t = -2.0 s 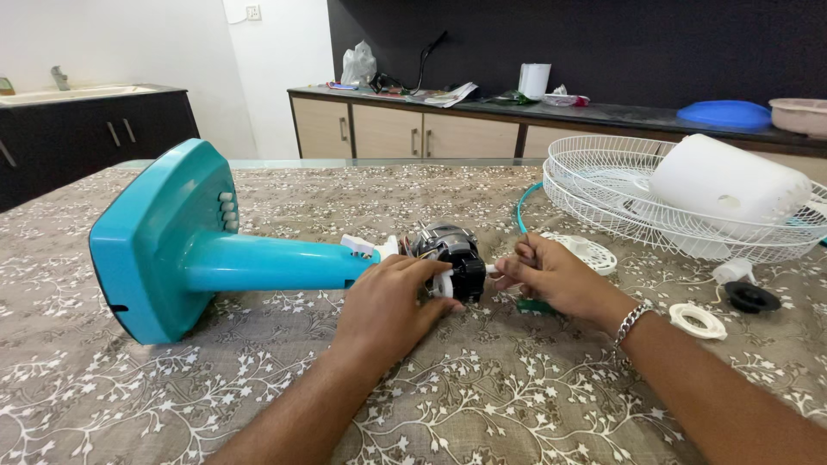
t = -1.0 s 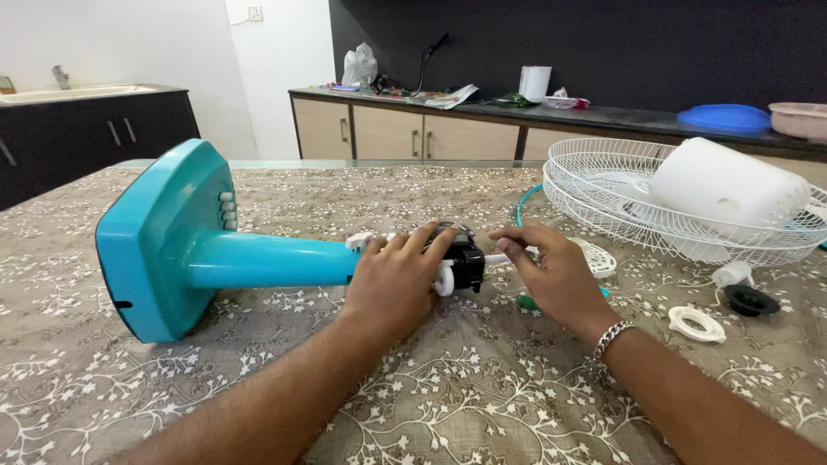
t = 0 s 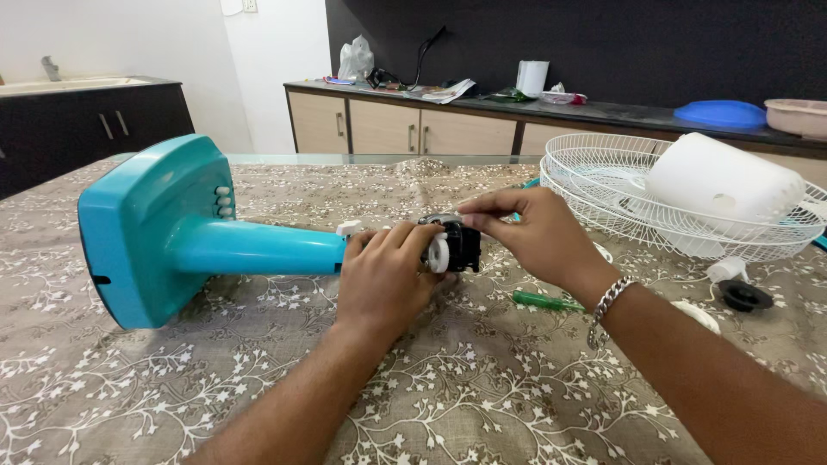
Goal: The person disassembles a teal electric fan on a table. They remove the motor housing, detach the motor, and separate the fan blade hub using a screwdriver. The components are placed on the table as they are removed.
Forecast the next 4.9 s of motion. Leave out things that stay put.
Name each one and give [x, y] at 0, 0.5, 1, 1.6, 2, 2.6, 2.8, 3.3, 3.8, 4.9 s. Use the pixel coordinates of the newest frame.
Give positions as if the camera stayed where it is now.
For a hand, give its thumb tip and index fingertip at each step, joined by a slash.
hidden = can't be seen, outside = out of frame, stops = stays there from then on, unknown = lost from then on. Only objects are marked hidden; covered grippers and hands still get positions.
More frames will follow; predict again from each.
right hand: [473, 224]/[464, 216] [456, 221]/[449, 221] [457, 225]/[451, 224] [459, 223]/[451, 222] [457, 222]/[449, 218] [454, 223]/[448, 219] [454, 224]/[448, 218] [459, 207]/[467, 192] [454, 223]/[456, 206] [448, 225]/[461, 215]

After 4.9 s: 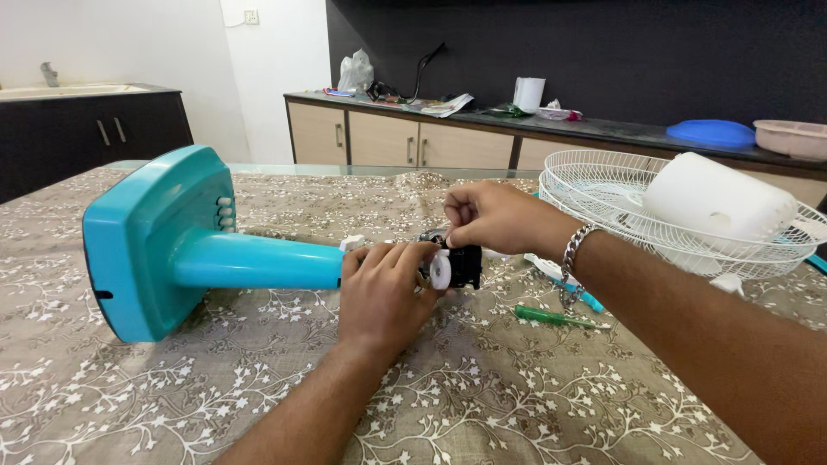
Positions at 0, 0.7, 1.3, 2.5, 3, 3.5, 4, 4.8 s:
green screwdriver: [552, 318] [552, 318] [552, 318] [503, 180] [486, 219] [486, 225] [487, 223] [472, 220]
left hand: [436, 284]/[431, 249] [440, 293]/[435, 252] [438, 280]/[437, 230] stops
right hand: [449, 241]/[463, 231] [453, 242]/[453, 222] [510, 251]/[512, 258] [498, 179]/[509, 166] [479, 224]/[499, 203] [480, 231]/[496, 211] [479, 232]/[496, 208] [470, 228]/[467, 187]

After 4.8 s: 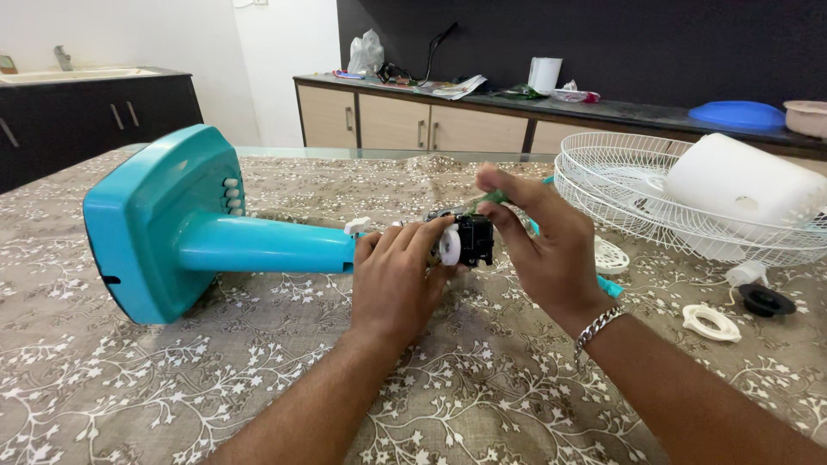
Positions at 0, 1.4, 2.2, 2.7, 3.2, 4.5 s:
green screwdriver: [492, 198] [488, 200] [474, 208] [492, 210] [492, 209] [472, 214]
right hand: [485, 209]/[483, 167] [479, 207]/[477, 169] [476, 207]/[470, 187] [475, 223]/[478, 175] [497, 225]/[499, 176] [473, 220]/[467, 197]

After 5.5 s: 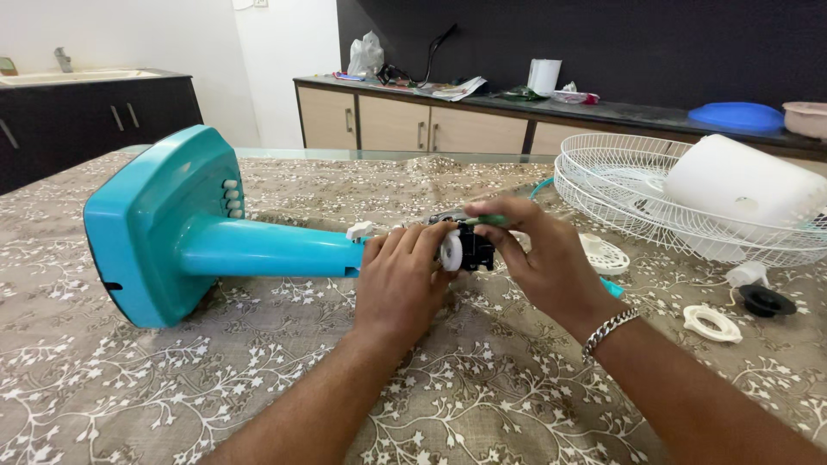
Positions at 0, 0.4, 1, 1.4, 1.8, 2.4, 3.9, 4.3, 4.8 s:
teal fan stand: [194, 242] [194, 242] [194, 242] [194, 242] [194, 242] [200, 232] [193, 219] [205, 198] [212, 173]
fan motor: [467, 247] [468, 246] [456, 249] [450, 256] [447, 256] [445, 256] [457, 248] stops
green screwdriver: [488, 220] [498, 211] [561, 247] [558, 290] [561, 301] stops
left hand: [450, 272]/[448, 222] [449, 272]/[447, 224] [453, 281]/[438, 234] [451, 305]/[436, 260] [311, 236]/[307, 261] [298, 225]/[315, 245] [305, 212]/[327, 219] [334, 214]/[320, 219] [309, 192]/[287, 214]
right hand: [480, 237]/[475, 207] [478, 225]/[494, 200] [541, 223]/[537, 220] [534, 288]/[536, 264] [489, 219]/[495, 233] [430, 211]/[430, 242] [462, 203]/[452, 196] [472, 196]/[457, 198] [474, 180]/[462, 182]

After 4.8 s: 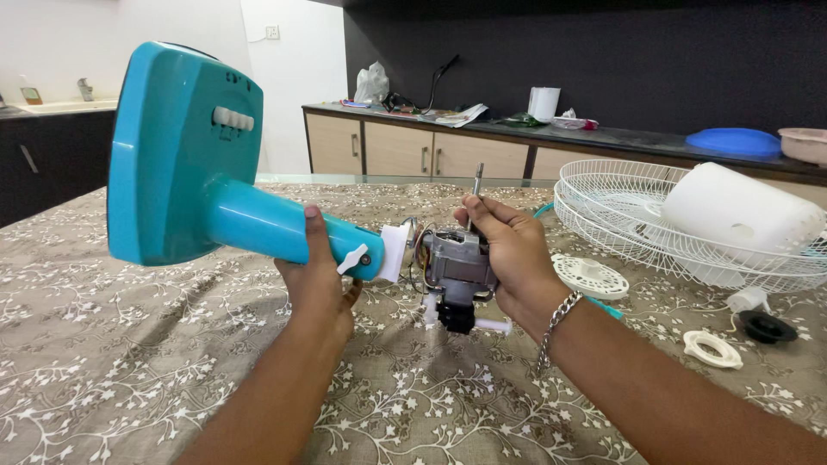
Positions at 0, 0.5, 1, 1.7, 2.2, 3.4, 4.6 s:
teal fan stand: [222, 196] [210, 228] [205, 240] [158, 289] stops
fan motor: [459, 270] [457, 245] [460, 264] [454, 259] [458, 270] [451, 263] [442, 264]
round white slotted motor cover: [591, 276] [591, 276] [591, 276] [591, 276] [591, 276] [474, 223] [456, 262]
left hand: [313, 214]/[292, 234] [330, 224]/[340, 238] [334, 238]/[346, 276] [467, 303]/[432, 229] [463, 321]/[435, 238] [463, 307]/[433, 231] [450, 309]/[425, 237]
right hand: [473, 203]/[461, 204] [464, 202]/[454, 195] [471, 240]/[463, 224] [464, 248]/[456, 232] [557, 234]/[592, 223] [468, 292]/[487, 196] [471, 249]/[465, 235]

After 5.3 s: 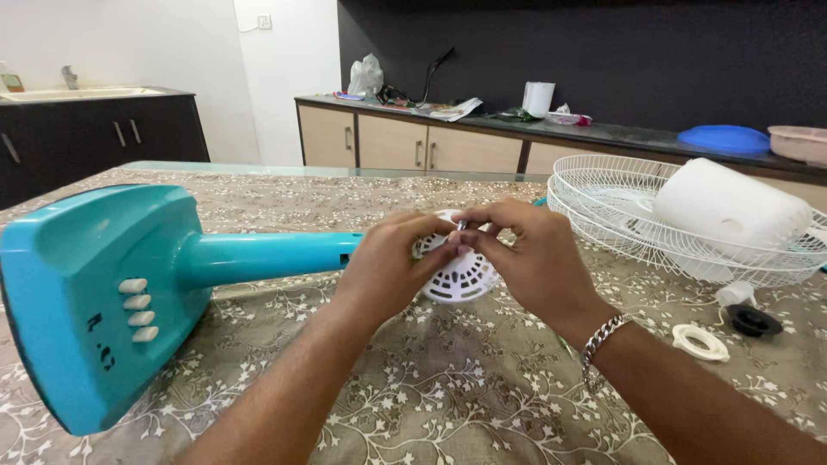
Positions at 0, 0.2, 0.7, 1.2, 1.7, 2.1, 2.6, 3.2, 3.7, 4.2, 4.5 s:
right hand: [465, 238]/[461, 217] [462, 236]/[458, 215] [446, 309]/[483, 211] [448, 315]/[475, 220] [445, 318]/[478, 222] [471, 298]/[495, 227] [578, 297]/[586, 295] [571, 309]/[597, 314] [594, 310]/[609, 324] [580, 278]/[588, 285] [566, 301]/[568, 297]

